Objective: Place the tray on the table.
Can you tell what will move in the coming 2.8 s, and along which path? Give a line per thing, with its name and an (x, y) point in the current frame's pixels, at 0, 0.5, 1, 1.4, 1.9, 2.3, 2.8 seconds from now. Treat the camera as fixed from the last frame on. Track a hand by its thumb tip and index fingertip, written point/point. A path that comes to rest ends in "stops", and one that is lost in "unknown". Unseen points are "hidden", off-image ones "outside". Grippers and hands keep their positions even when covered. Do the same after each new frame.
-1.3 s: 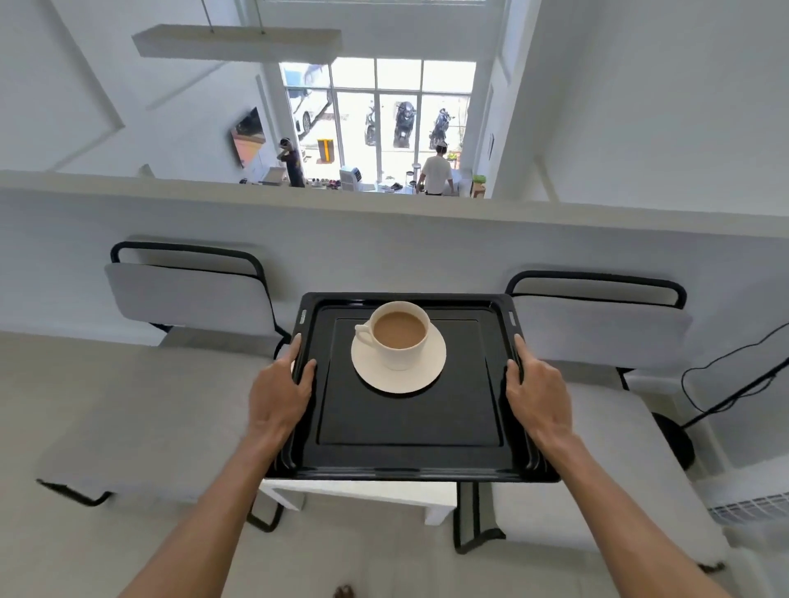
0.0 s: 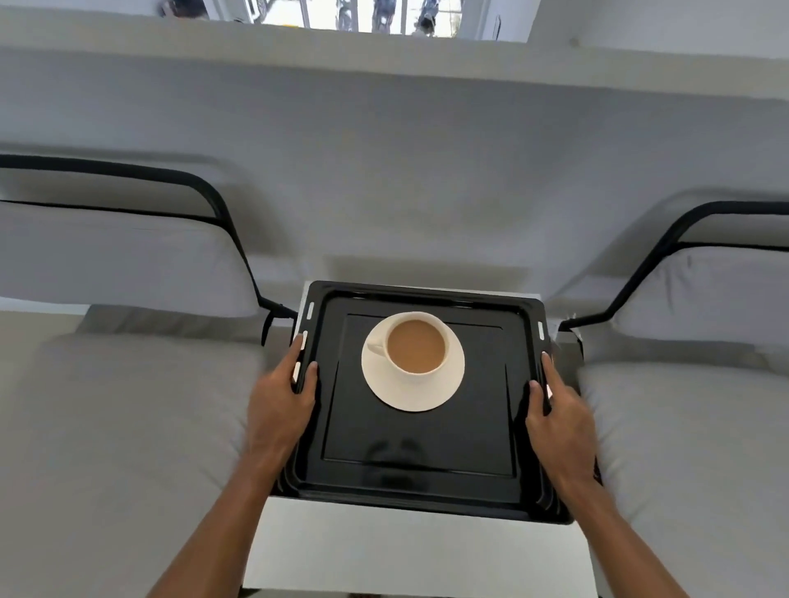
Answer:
black rectangular tray: (422, 401) (424, 396) (423, 391) (422, 385) (421, 379) stops
left hand: (312, 364)/(301, 332) (337, 369)/(326, 342) (342, 368)/(333, 343) (342, 364)/(334, 345) (340, 357)/(329, 340) (341, 367)/(331, 347) (349, 394)/(332, 369)
right hand: (536, 384)/(549, 353) (519, 384)/(529, 358) (508, 380)/(518, 359) (506, 374)/(517, 353) (502, 367)/(512, 346) (503, 373)/(514, 349) (507, 401)/(520, 374)

